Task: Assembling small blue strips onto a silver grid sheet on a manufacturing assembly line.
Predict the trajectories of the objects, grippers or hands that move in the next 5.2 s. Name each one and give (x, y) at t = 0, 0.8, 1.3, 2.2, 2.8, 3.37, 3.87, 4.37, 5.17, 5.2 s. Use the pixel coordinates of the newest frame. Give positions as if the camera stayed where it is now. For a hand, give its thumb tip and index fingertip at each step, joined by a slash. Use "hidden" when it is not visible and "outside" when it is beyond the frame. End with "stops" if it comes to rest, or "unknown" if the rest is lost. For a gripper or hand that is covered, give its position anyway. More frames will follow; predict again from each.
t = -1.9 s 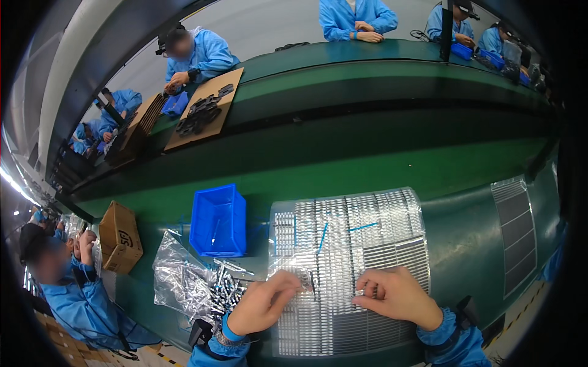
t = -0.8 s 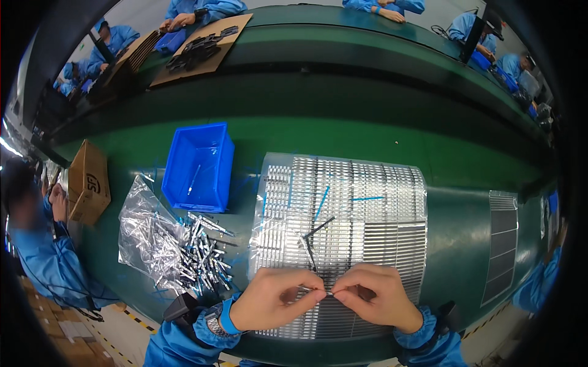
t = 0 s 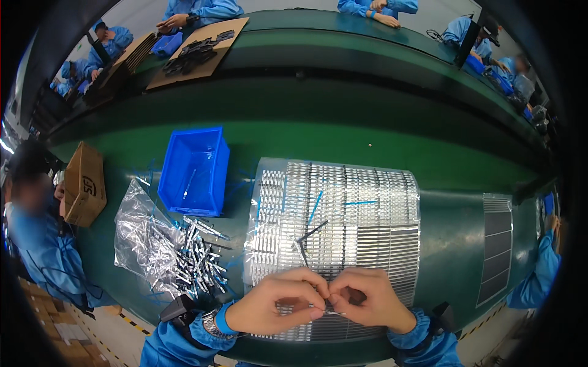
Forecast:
thin silver strip: (328, 307) (326, 286) (346, 264) (338, 307) stops
left hand: (320, 312)/(323, 308) (312, 294)/(314, 292) (194, 209)/(193, 205) (305, 319)/(309, 306) (304, 318)/(313, 307) (307, 320)/(316, 305) (307, 320)/(315, 308) (308, 318)/(314, 307) (303, 317)/(320, 307) (303, 317)/(320, 307)
right hand: (331, 301)/(329, 294) (336, 285)/(337, 281) (365, 265)/(367, 263) (361, 310)/(362, 306) (362, 310)/(362, 305) (362, 308)/(363, 303) (362, 306)/(363, 304) (362, 306)/(362, 304) (358, 309)/(358, 303) (358, 309)/(357, 303)

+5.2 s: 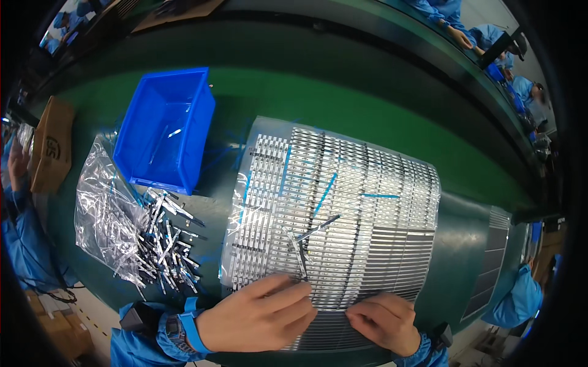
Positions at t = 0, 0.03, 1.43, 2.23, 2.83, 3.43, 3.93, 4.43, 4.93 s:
thin silver strip with dark back: (318, 228) (318, 228) (318, 228) (318, 228) (325, 212) (340, 296) (338, 306) (343, 328) (337, 310)
left hand: (292, 324)/(313, 313) (293, 323)/(313, 313) (299, 323)/(329, 311) (309, 263)/(316, 254) (306, 215)/(311, 213) (327, 299)/(334, 289) (329, 305)/(329, 297) (337, 336)/(337, 329) (321, 316)/(321, 312)
right hand: (352, 314)/(354, 309) (352, 313)/(354, 308) (348, 305)/(356, 293) (335, 307)/(365, 292) (333, 305)/(361, 290) (341, 304)/(343, 296) (344, 303)/(346, 296) (343, 314)/(345, 305) (343, 308)/(351, 302)

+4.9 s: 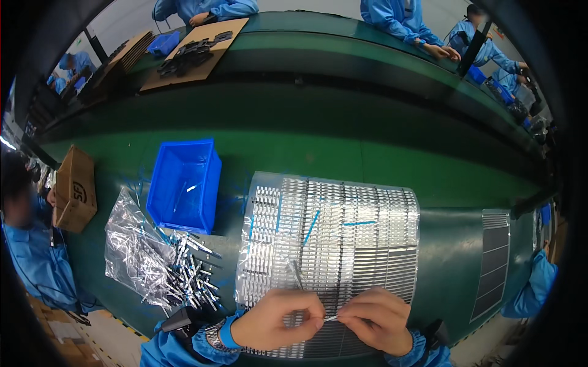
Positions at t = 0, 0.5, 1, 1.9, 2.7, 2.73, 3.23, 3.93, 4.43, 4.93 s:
thin silver strip with dark back: (331, 318) (334, 301) (329, 320) stops
left hand: (318, 324)/(318, 321) (161, 256)/(161, 251) (294, 321)/(291, 313) (291, 335)/(301, 326) (295, 335)/(306, 325) (295, 335)/(306, 325) (297, 334)/(307, 325) (298, 335)/(316, 328) (300, 335)/(323, 327) (304, 335)/(329, 325)
right hand: (338, 318)/(343, 311) (352, 302)/(356, 299) (354, 322)/(358, 318) (355, 329)/(359, 325) (352, 329)/(354, 324) (352, 329)/(354, 324) (354, 328)/(354, 323) (351, 329)/(351, 323) (348, 329)/(347, 323) (349, 328)/(345, 323)

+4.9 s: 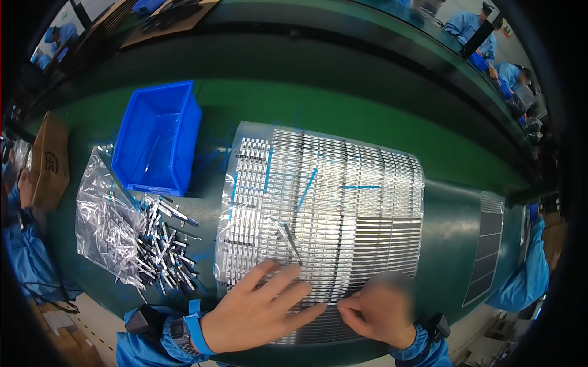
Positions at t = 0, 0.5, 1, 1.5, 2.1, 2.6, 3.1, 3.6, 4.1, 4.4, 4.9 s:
thin silver strip: (287, 241) (287, 241) hidden hidden (286, 239) (319, 300) (324, 286) (324, 290) (326, 293) (328, 305) (327, 282)
left hand: (295, 318)/(323, 307) (298, 319)/(326, 305) (289, 273)/(305, 255) (269, 233)/(271, 229) (282, 250)/(281, 246) (319, 298)/(322, 289) (310, 287)/(312, 279) (316, 291)/(318, 283) (315, 293)/(317, 285) (319, 310)/(322, 305) (307, 291)/(307, 288)
right hand: (343, 309)/(340, 304) (346, 299)/(354, 294) (335, 301)/(346, 291) (334, 293)/(341, 283) (338, 289)/(340, 271) (324, 308)/(330, 293) (328, 293)/(333, 284) (328, 295)/(331, 284) (333, 295)/(331, 288) (333, 299)/(329, 292) (338, 288)/(339, 279)

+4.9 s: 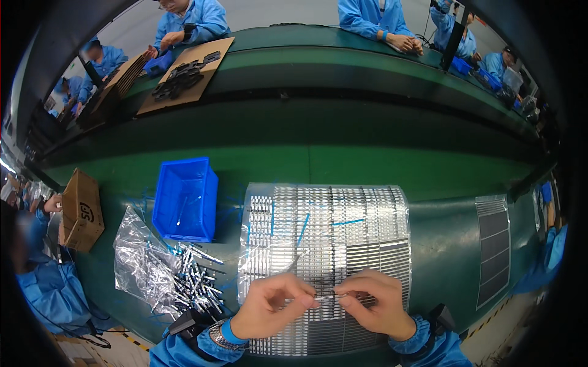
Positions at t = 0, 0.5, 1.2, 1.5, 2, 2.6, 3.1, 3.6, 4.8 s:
thin silver strip: (325, 297) (325, 304) (343, 282) (331, 316) (332, 326) (324, 323) (332, 324) (333, 324) (330, 320)
left hand: (310, 305)/(309, 303) (311, 308)/(310, 307) (197, 251)/(200, 233) (301, 325)/(301, 316) (298, 335)/(301, 329) (299, 335)/(300, 329) (300, 336)/(307, 328) (302, 334)/(318, 329) (308, 334)/(328, 325)
right hand: (336, 302)/(334, 294) (337, 301)/(338, 295) (362, 280)/(364, 278) (357, 316)/(359, 313) (358, 327)/(359, 323) unknown

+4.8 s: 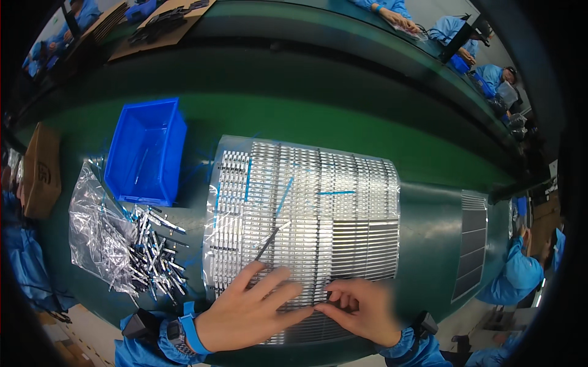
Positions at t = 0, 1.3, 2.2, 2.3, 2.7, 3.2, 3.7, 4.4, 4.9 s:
thin silver strip with dark back: (268, 241) (264, 233) (272, 245) (303, 273) (308, 297) (316, 278) (310, 286) (317, 304) (316, 290)
left hand: (287, 321)/(308, 311) (252, 239)/(252, 232) (269, 250)/(272, 244) (284, 270)/(289, 265) (300, 296)/(303, 289) (301, 284)/(300, 276) (301, 287)/(301, 279) (309, 311)/(310, 305) (301, 302)/(302, 297)
right hand: (318, 307)/(329, 288) (317, 297)/(324, 287) (320, 297)/(325, 281) (316, 296)/(323, 276) (300, 309)/(306, 287) (317, 288)/(318, 278) (313, 288)/(313, 281) (320, 296)/(316, 290) (315, 296)/(312, 286)

